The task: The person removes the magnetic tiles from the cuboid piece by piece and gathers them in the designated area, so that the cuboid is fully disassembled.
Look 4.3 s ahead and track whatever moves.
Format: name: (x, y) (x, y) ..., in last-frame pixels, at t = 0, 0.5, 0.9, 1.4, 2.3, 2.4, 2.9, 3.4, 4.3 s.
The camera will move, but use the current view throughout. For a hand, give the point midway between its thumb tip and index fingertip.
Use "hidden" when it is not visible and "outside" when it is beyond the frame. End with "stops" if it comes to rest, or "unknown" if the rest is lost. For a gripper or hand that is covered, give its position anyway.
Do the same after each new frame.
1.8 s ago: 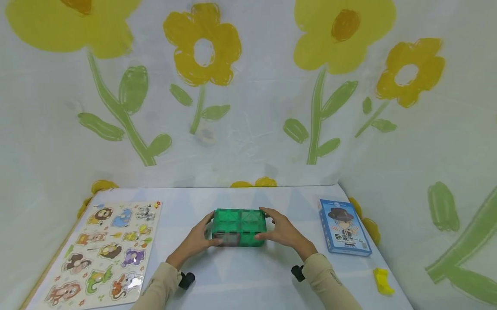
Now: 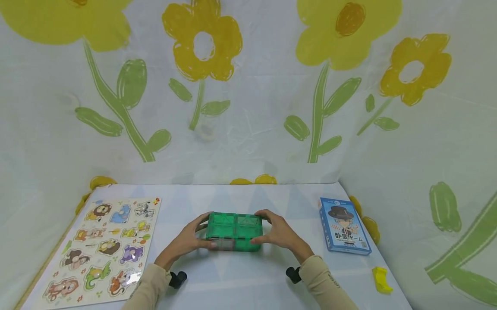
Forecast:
green square magnetic tile: (248, 226) (248, 226) (248, 226) (248, 208) (249, 208) (249, 209) (255, 199) (286, 203) (294, 208)
right hand: (251, 229) (251, 229) (251, 225) (254, 208) (248, 216) (248, 216) (254, 208) (290, 204) (302, 209)

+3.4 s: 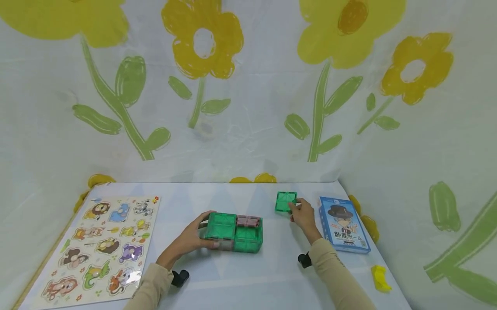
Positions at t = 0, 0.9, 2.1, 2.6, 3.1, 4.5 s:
right hand: (290, 203) (302, 208) (283, 209) (255, 223) (255, 224) (268, 230)

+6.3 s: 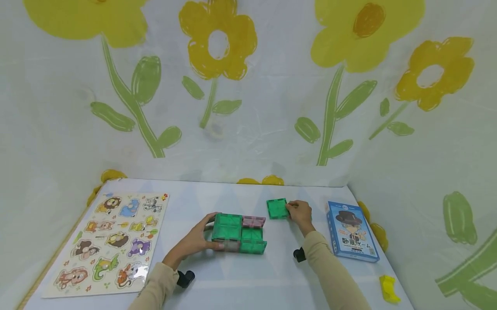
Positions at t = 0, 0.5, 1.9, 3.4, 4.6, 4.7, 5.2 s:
right hand: (286, 206) (286, 206) (251, 216) (249, 228) (251, 223) stops

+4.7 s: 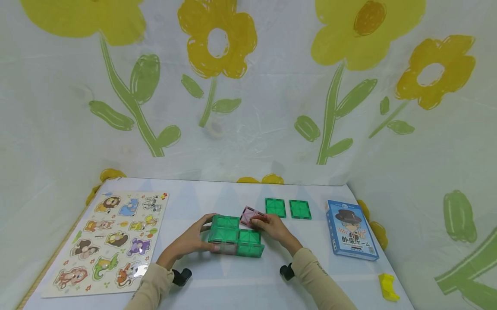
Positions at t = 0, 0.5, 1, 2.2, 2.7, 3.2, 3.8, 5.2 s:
green magnetic tile cuboid: (230, 236) (231, 236) (230, 236) (230, 236) (230, 236) (229, 236) (223, 236) (220, 237)
pink square magnetic tile: (252, 218) (252, 213) (251, 205) stops
right hand: (251, 222) (251, 218) (255, 205) (259, 205) (259, 206) (251, 214) (235, 250) (235, 255)

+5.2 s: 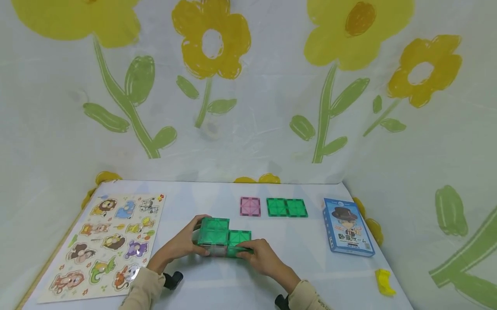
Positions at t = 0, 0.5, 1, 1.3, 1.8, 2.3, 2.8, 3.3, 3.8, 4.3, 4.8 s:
green square magnetic tile: (239, 251) (240, 251) (242, 250) (244, 251) (244, 252) (244, 242) (242, 216) (268, 219) (296, 229) (301, 231) (303, 231)
right hand: (233, 255) (233, 255) (234, 255) (238, 254) (241, 257) (245, 237) (248, 216) (274, 214) (301, 228) (309, 230) (311, 229)

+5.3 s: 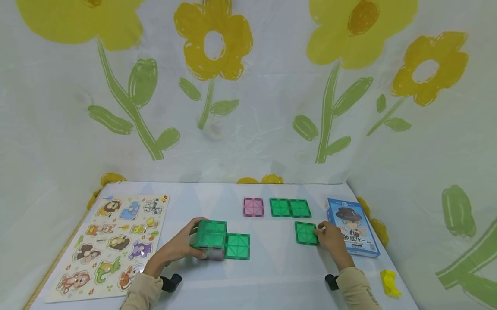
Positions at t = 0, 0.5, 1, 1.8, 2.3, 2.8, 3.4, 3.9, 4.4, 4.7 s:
green square magnetic tile: (238, 246) (238, 246) (238, 246) (237, 245) (237, 244) (239, 244) (258, 232) (276, 232) (282, 231) (285, 232)
right hand: (316, 230) (304, 229) (257, 238) (237, 249) (238, 248) (239, 246) (260, 227) (279, 226) (285, 226) (287, 226)

